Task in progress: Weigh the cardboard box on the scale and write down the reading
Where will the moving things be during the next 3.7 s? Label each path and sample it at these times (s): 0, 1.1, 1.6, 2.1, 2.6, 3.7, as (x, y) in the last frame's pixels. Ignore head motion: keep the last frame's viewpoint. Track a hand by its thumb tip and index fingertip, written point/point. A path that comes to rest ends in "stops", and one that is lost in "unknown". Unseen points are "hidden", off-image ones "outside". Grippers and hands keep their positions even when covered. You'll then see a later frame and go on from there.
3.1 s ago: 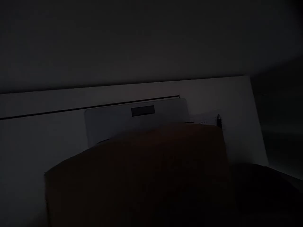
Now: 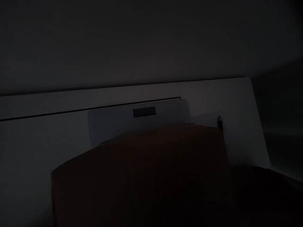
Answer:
brown cardboard box: (143, 177) (143, 177) (143, 177) (143, 177) (143, 177) (107, 179)

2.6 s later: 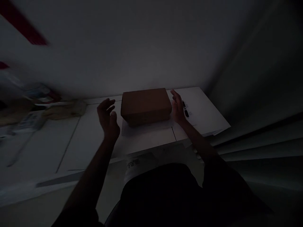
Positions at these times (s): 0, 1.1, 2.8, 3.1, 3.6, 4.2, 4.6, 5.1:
brown cardboard box: (146, 106) (129, 99) (75, 128) (112, 118) stops
black pen: (185, 109) (185, 109) (185, 109) (185, 109) (185, 109) (187, 107) (191, 101) (197, 102)
left hand: (115, 111)/(108, 100) (106, 115)/(104, 102) (46, 155)/(20, 148) (49, 155)/(8, 141) (163, 130)/(173, 124) (189, 139)/(193, 132) stops

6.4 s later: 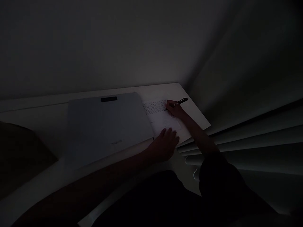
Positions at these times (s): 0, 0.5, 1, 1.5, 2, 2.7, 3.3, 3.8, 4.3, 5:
black pen: (178, 103) (178, 102) (178, 102) (180, 103) (169, 110) (166, 112) stops
left hand: (174, 147)/(178, 138) (174, 147)/(177, 137) (173, 148)/(177, 138) (174, 148)/(177, 138) (175, 148)/(177, 138) (175, 148)/(176, 141) (54, 205)/(69, 188) unknown
right hand: (165, 105)/(169, 108) (165, 104)/(169, 108) (165, 104)/(169, 108) (166, 102)/(170, 106) (170, 105)/(164, 100) (167, 104)/(162, 104) (141, 104)/(135, 106) outside/(11, 121) outside outside

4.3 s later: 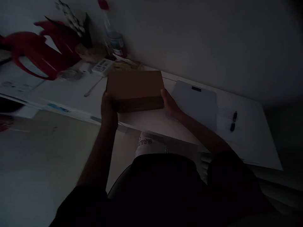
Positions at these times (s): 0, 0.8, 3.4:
brown cardboard box: (135, 90) (134, 88) (205, 98)
left hand: (107, 91)/(115, 89) (110, 92)/(112, 86) (188, 95)/(182, 85)
right hand: (161, 87)/(156, 85) (163, 85)/(156, 82) (236, 108)/(222, 100)

